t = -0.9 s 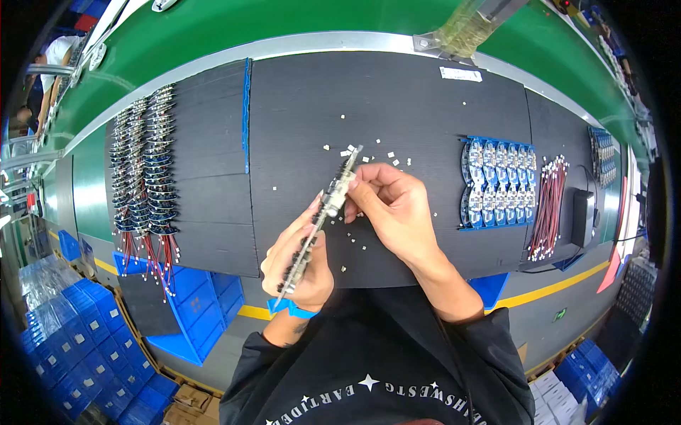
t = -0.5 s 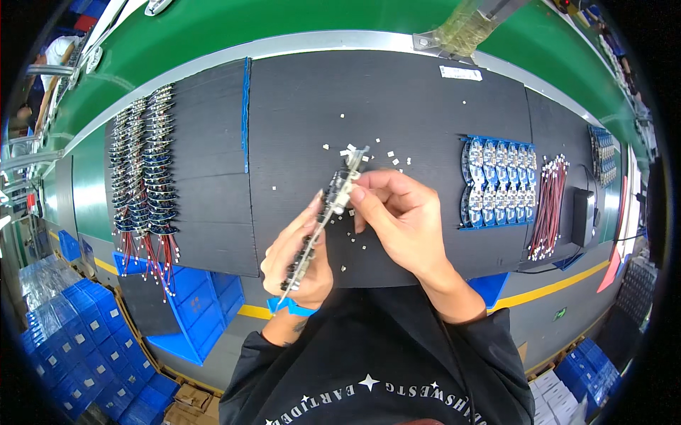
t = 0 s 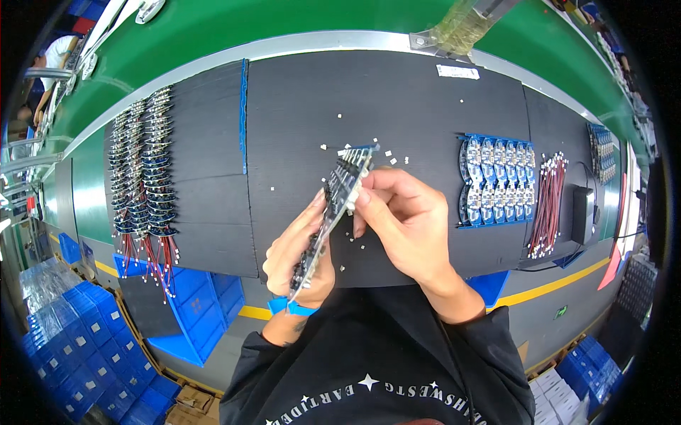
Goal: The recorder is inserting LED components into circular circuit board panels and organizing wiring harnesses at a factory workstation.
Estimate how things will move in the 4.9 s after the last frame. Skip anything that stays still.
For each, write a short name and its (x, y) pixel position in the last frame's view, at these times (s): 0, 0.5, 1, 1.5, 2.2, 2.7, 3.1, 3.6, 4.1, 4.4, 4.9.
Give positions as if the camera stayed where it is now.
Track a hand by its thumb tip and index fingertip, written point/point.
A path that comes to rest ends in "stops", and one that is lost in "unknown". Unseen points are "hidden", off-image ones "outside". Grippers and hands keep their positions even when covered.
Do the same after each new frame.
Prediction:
blue circuit board panel: (330, 218) (338, 212) (279, 201) (293, 218) (306, 226) (315, 230) (320, 232) (327, 231) (324, 224) (328, 221) (337, 217)
left hand: (322, 224)/(315, 213) (326, 222)/(319, 215) (274, 226)/(257, 214) (288, 246)/(273, 231) (304, 245)/(292, 235) (313, 240)/(300, 239) (315, 241)/(304, 240) (318, 241)/(310, 229) (316, 234)/(308, 224) (319, 234)/(309, 225) (329, 229)/(319, 219)
right hand: (359, 194)/(354, 187) (368, 201)/(362, 190) (362, 195)/(365, 186) (359, 188)/(366, 169) (352, 191)/(360, 164) (351, 188)/(361, 160) (352, 185)/(362, 157) (354, 194)/(360, 167) (355, 195)/(361, 168) (361, 199)/(365, 169) (373, 192)/(374, 165)

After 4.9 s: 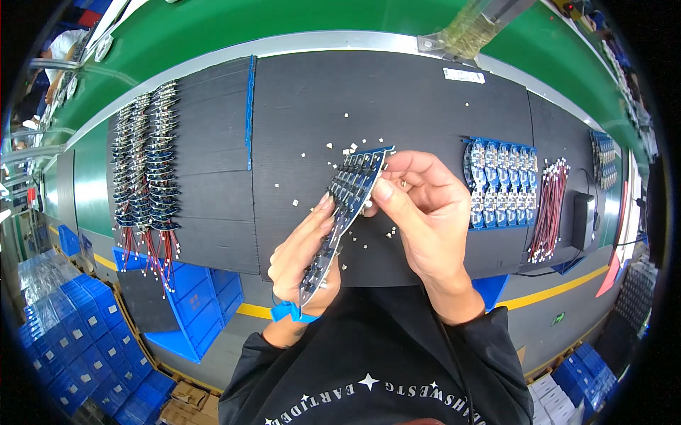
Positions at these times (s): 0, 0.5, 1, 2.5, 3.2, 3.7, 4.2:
blue circuit board panel: (342, 216) (343, 217) (293, 186) (376, 207) (368, 199) (325, 200) (329, 201)
left hand: (334, 227)/(324, 216) (330, 225)/(322, 216) (314, 243)/(271, 190) (361, 246)/(356, 215) (359, 248)/(348, 207) (333, 236)/(320, 212) (334, 234)/(322, 210)
right hand: (379, 191)/(380, 164) (389, 182)/(391, 158) (353, 215)/(362, 199) (375, 209)/(377, 191) (361, 210)/(365, 187) (348, 215)/(350, 191) (343, 217)/(348, 190)

